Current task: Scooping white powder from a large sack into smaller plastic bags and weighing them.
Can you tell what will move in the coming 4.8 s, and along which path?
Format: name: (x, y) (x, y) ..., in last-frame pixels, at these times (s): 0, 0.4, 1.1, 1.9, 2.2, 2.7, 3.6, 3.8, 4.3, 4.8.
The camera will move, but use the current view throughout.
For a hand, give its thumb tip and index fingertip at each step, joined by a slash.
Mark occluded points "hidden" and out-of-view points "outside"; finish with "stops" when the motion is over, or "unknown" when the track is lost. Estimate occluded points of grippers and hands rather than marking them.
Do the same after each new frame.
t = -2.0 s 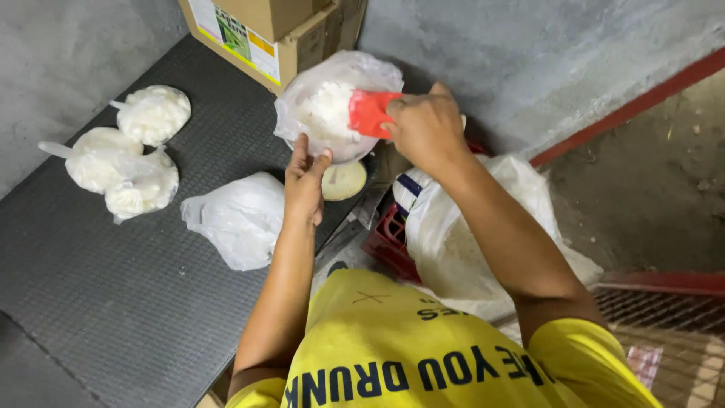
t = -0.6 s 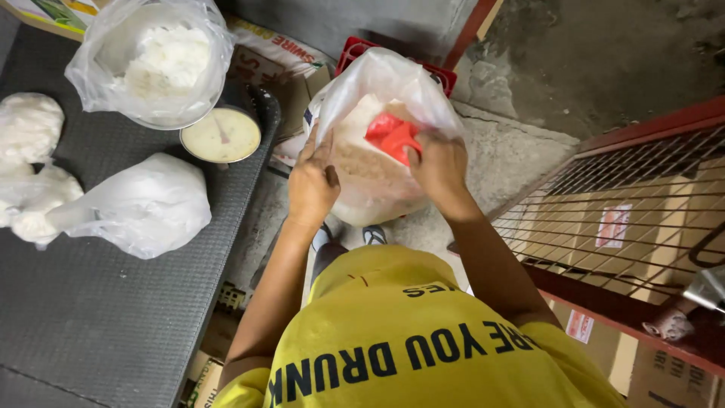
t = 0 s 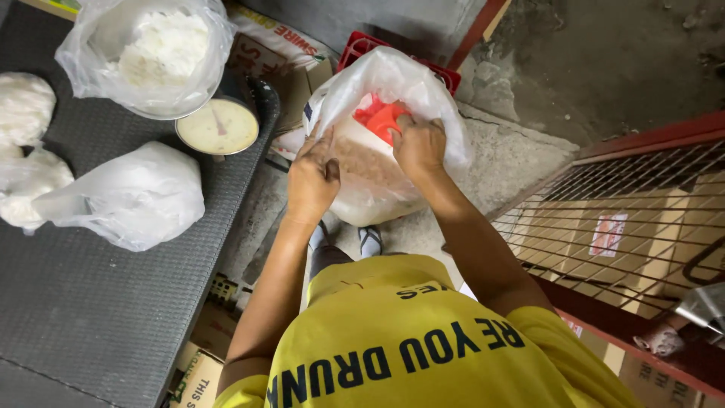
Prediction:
red plastic scoop: (383, 118) (371, 119) (362, 134) (431, 142) (360, 87) (192, 61) (219, 58) (200, 59) (217, 72) (253, 82)
large white sack of powder: (385, 134) (380, 136) (382, 131) (382, 150) (378, 173) stops
left hand: (330, 163)/(330, 127) (327, 164)/(329, 129) (330, 162)/(330, 129) (318, 158)/(319, 131) (223, 153)/(188, 126) (169, 128)/(132, 103) (182, 133)/(156, 107) stops
right hand: (389, 133)/(399, 125) (377, 135)/(384, 126) (372, 145)/(381, 140) (463, 171)/(469, 167) (407, 116)/(422, 113) (223, 72)/(227, 57) (235, 72)/(244, 60) (218, 73)/(224, 59) (236, 64)/(243, 61) unknown

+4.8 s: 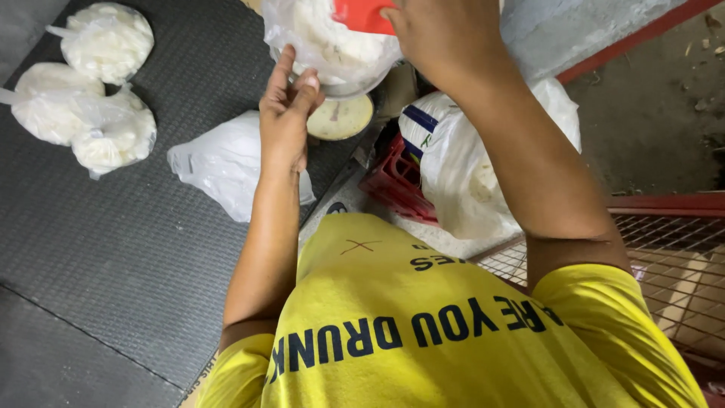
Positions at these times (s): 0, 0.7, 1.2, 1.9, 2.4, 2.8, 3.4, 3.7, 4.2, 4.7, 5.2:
red plastic scoop: (404, 53) (457, 80) (544, 148) (475, 134) (463, 127) (453, 129) (453, 146) (449, 133) (461, 145) (481, 164) (449, 153)
large white sack of powder: (487, 164) (487, 164) (487, 164) (505, 149) (502, 146) (501, 146) (499, 146) (506, 146) (498, 145) stops
left hand: (314, 84)/(290, 51) (356, 94)/(309, 49) (440, 147)/(435, 99) (445, 181)/(444, 137) (451, 176)/(448, 137) (452, 171)/(446, 136) (446, 170)/(443, 134) (449, 169)/(446, 132) (443, 167)/(440, 132) (445, 167)/(443, 132) (450, 170)/(448, 136)

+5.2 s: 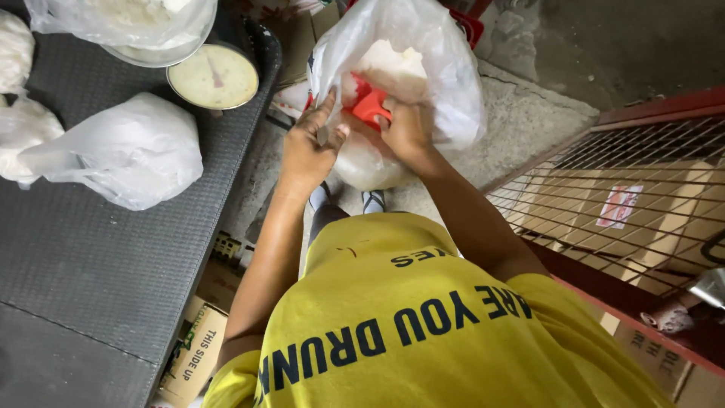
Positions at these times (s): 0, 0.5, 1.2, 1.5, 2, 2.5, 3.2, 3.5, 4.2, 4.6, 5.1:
red plastic scoop: (367, 104) (397, 111) outside outside outside (267, 75) (409, 136) (417, 110) (401, 98) (391, 118) (382, 120)
large white sack of powder: (395, 91) (387, 92) (347, 126) (347, 126) (347, 126) (347, 126) (376, 104) (386, 98) (379, 106) stops
left hand: (344, 131)/(331, 93) (334, 116)/(325, 78) (146, 103)/(73, 72) (115, 82)/(59, 50) (96, 71)/(61, 39) (92, 82)/(37, 42) (321, 122)/(301, 104) (319, 118)/(309, 117) (327, 122)/(308, 91) (334, 124)/(316, 91) (334, 125)/(317, 91)
right hand: (380, 121)/(386, 113) (419, 134)/(428, 132) (209, 15)/outside (142, 6)/(145, 5) outside unknown

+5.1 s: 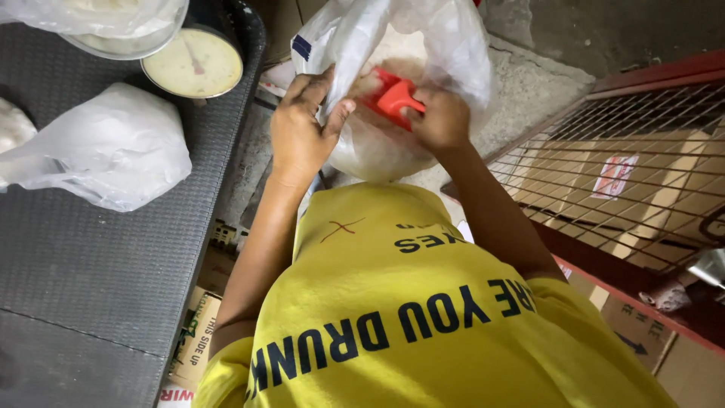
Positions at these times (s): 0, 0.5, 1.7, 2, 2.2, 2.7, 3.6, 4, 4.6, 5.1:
red plastic scoop: (392, 99) (399, 100) outside outside outside outside outside outside (384, 56) (356, 77)
large white sack of powder: (394, 84) (378, 79) (327, 87) (327, 87) (327, 87) (327, 87) (327, 87) (327, 87) (327, 87) (337, 72)
left hand: (352, 105)/(333, 67) (335, 106)/(317, 68) (53, 41)/(3, 12) (30, 47)/outside (29, 52)/outside (32, 51)/outside (39, 54)/(3, 13) (31, 55)/outside (267, 104)/(241, 54) (283, 128)/(269, 68)
right hand: (402, 112)/(410, 97) (425, 119)/(437, 116) outside outside outside outside outside outside (412, 84)/(419, 89) (367, 93)/(374, 70)

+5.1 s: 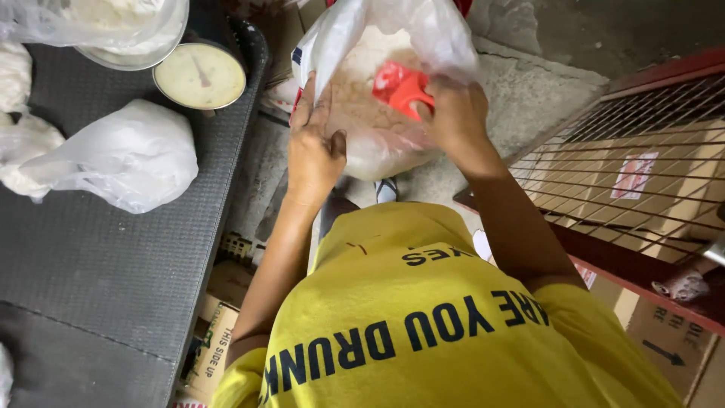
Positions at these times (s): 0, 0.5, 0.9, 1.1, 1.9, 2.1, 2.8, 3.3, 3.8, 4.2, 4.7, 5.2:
red plastic scoop: (403, 90) (379, 82) (379, 81) (380, 79) (434, 93) (371, 67) outside (131, 4) (171, 12) outside (396, 85) (363, 70)
large white sack of powder: (385, 85) (393, 80) (396, 77) (398, 75) (378, 98) (351, 113) (351, 113) (351, 113) (351, 113) (351, 113) (346, 76) (362, 82)
left hand: (338, 138)/(330, 83) (346, 135)/(330, 75) (348, 136)/(333, 75) (348, 136)/(341, 76) (310, 100)/(294, 60) (258, 101)/(227, 61) (176, 88)/(137, 64) (167, 88)/(144, 64) (161, 93)/(136, 68) (244, 100)/(179, 63) (335, 149)/(302, 113) (346, 154)/(304, 125)
right hand: (413, 104)/(421, 82) (389, 96)/(400, 86) (387, 97)/(399, 89) (392, 95)/(403, 87) (478, 126)/(488, 126) (421, 91)/(439, 93) (170, 23)/(174, 7) (165, 28)/(168, 6) (219, 34)/(230, 31) (380, 32)/(394, 36) (428, 91)/(437, 87) (384, 81)/(380, 48)

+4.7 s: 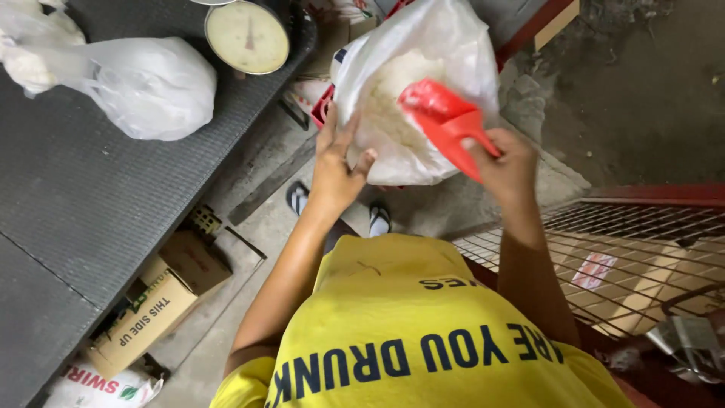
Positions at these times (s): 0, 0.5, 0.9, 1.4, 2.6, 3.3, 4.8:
red plastic scoop: (446, 122) (419, 99) (405, 92) (395, 91) (403, 126) (464, 132) hidden
large white sack of powder: (413, 96) (423, 107) (432, 100) (432, 92) (448, 106) (438, 106) (371, 82)
left hand: (375, 155)/(362, 111) (383, 163)/(357, 122) (388, 164)/(363, 123) (393, 158)/(370, 120) (395, 178)/(375, 130) (391, 157)/(375, 123) outside
right hand: (473, 138)/(481, 138) (432, 116)/(441, 86) (416, 110)/(421, 88) (406, 121)/(415, 95) (417, 134)/(419, 116) (502, 140)/(508, 120) unknown

